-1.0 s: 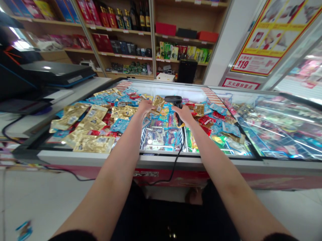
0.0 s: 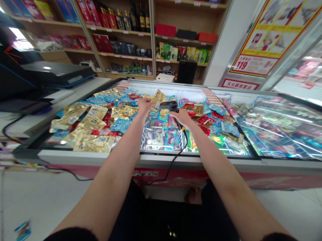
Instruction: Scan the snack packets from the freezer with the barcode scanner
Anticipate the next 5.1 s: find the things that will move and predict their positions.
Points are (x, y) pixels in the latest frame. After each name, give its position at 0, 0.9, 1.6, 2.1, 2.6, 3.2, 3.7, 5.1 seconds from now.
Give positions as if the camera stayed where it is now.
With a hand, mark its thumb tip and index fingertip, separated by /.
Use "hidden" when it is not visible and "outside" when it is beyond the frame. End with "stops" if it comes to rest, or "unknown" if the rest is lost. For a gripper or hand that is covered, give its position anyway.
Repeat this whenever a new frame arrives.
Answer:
black and yellow barcode scanner: (173, 110) (183, 108) (207, 104) (199, 107) (177, 104) (174, 108) stops
gold snack packet: (157, 101) (165, 104) (193, 122) (188, 140) stops
blue snack packet: hidden hidden hidden hidden hidden hidden (133, 100) (148, 97)
left hand: (155, 103)/(152, 102) (164, 106)/(160, 102) (190, 125)/(190, 112) (183, 118)/(181, 110) (150, 106)/(145, 101) (135, 110)/(131, 104) (135, 104)/(130, 98) (156, 101)/(150, 98)
right hand: (167, 113)/(174, 118) (178, 108)/(182, 112) (201, 100)/(204, 104) (193, 104)/(197, 109) (172, 102)/(175, 107) (168, 107)/(171, 112) (167, 108)/(172, 112) (169, 104)/(171, 109)

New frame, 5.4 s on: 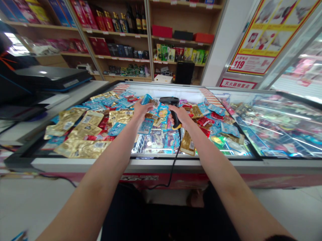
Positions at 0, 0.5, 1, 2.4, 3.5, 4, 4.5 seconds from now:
black and yellow barcode scanner: (173, 108) (173, 109) (174, 109) (176, 108) (204, 102) (186, 105) (172, 109)
blue snack packet: (147, 100) (147, 100) (147, 100) hidden (187, 107) hidden hidden
right hand: (167, 106)/(170, 111) (168, 106)/(170, 111) (168, 106)/(171, 111) (169, 106)/(173, 111) (200, 97)/(202, 102) (180, 103)/(184, 107) (166, 107)/(170, 111)

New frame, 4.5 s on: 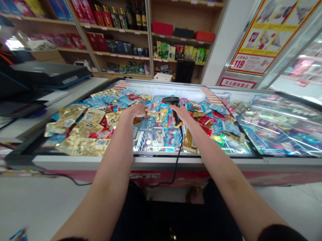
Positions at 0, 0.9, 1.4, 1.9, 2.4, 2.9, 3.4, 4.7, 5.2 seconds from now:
black and yellow barcode scanner: (174, 107) (177, 107) (177, 107) (177, 107) (177, 107) (178, 107) (202, 102) (179, 105) (171, 107)
gold snack packet: (149, 112) (155, 102) (155, 102) (155, 102) (153, 101) (156, 101) (182, 100) (194, 107) (194, 107)
blue snack packet: (147, 124) (147, 124) (147, 124) (147, 124) (147, 124) (147, 124) (147, 124) (147, 124) (150, 109)
left hand: (147, 119)/(147, 112) (149, 102)/(150, 99) (151, 103)/(151, 99) (150, 102)/(151, 99) (148, 102)/(149, 98) (152, 102)/(152, 99) (177, 101)/(176, 98) (151, 112)/(150, 106) (151, 117)/(149, 104)
right hand: (168, 106)/(172, 110) (171, 105)/(175, 110) (170, 106)/(176, 111) (169, 106)/(176, 111) (170, 107)/(175, 112) (171, 106)/(177, 110) (196, 98)/(199, 104) (174, 102)/(178, 107) (165, 106)/(169, 111)

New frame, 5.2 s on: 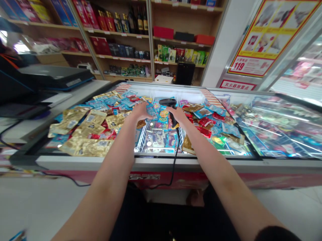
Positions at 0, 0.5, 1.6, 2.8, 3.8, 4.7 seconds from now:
black and yellow barcode scanner: (172, 109) (170, 111) (170, 112) (209, 102) (181, 105) (172, 110)
blue snack packet: (151, 111) (151, 104) (149, 102) (195, 108) (195, 112) (195, 112)
left hand: (152, 119)/(149, 106) (151, 108)/(148, 104) (149, 104)/(146, 101) (190, 108)/(186, 101) (155, 107)/(155, 103) (141, 117)/(139, 108)
right hand: (165, 108)/(169, 113) (164, 111)/(170, 116) (164, 112)/(170, 117) (204, 98)/(205, 103) (176, 103)/(179, 108) (167, 109)/(170, 113)

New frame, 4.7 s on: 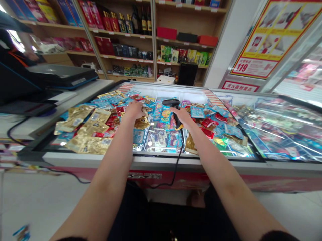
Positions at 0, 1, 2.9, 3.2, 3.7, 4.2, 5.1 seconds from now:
black and yellow barcode scanner: (175, 110) (177, 109) (173, 111) (173, 111) (173, 111) (178, 109) (215, 104)
blue snack packet: hidden (152, 100) (155, 105) (156, 104) (155, 104) (160, 105) (199, 111)
left hand: (144, 116)/(142, 108) (154, 102)/(151, 102) (154, 102)/(149, 103) (154, 102)/(149, 103) (154, 103)/(149, 103) (161, 103)/(155, 102) (198, 108)/(197, 107)
right hand: (170, 109)/(173, 113) (170, 107)/(175, 111) (166, 110)/(172, 116) (167, 110)/(173, 117) (167, 111)/(173, 116) (172, 108)/(178, 113) (210, 99)/(212, 104)

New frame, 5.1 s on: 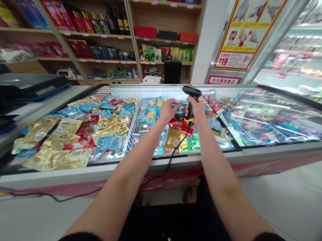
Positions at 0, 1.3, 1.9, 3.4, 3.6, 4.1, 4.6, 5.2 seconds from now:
black and yellow barcode scanner: (191, 100) (150, 110) (151, 110) (152, 109) (152, 109) (154, 110) (169, 106) (190, 103)
gold snack packet: hidden (125, 115) (138, 110) (134, 106) (134, 106) (136, 107) (156, 103) (180, 107)
left hand: (178, 106)/(177, 105) (122, 120)/(122, 112) (132, 116)/(136, 110) (132, 109)/(129, 108) (132, 109)/(129, 108) (135, 109)/(132, 107) (153, 105)/(151, 99) (176, 108)/(179, 102)
right hand: (186, 96)/(189, 101) (144, 109)/(149, 115) (145, 109)/(149, 115) (146, 110)/(150, 115) (146, 110)/(150, 115) (149, 109)/(152, 113) (164, 105)/(167, 110) (185, 99)/(189, 105)

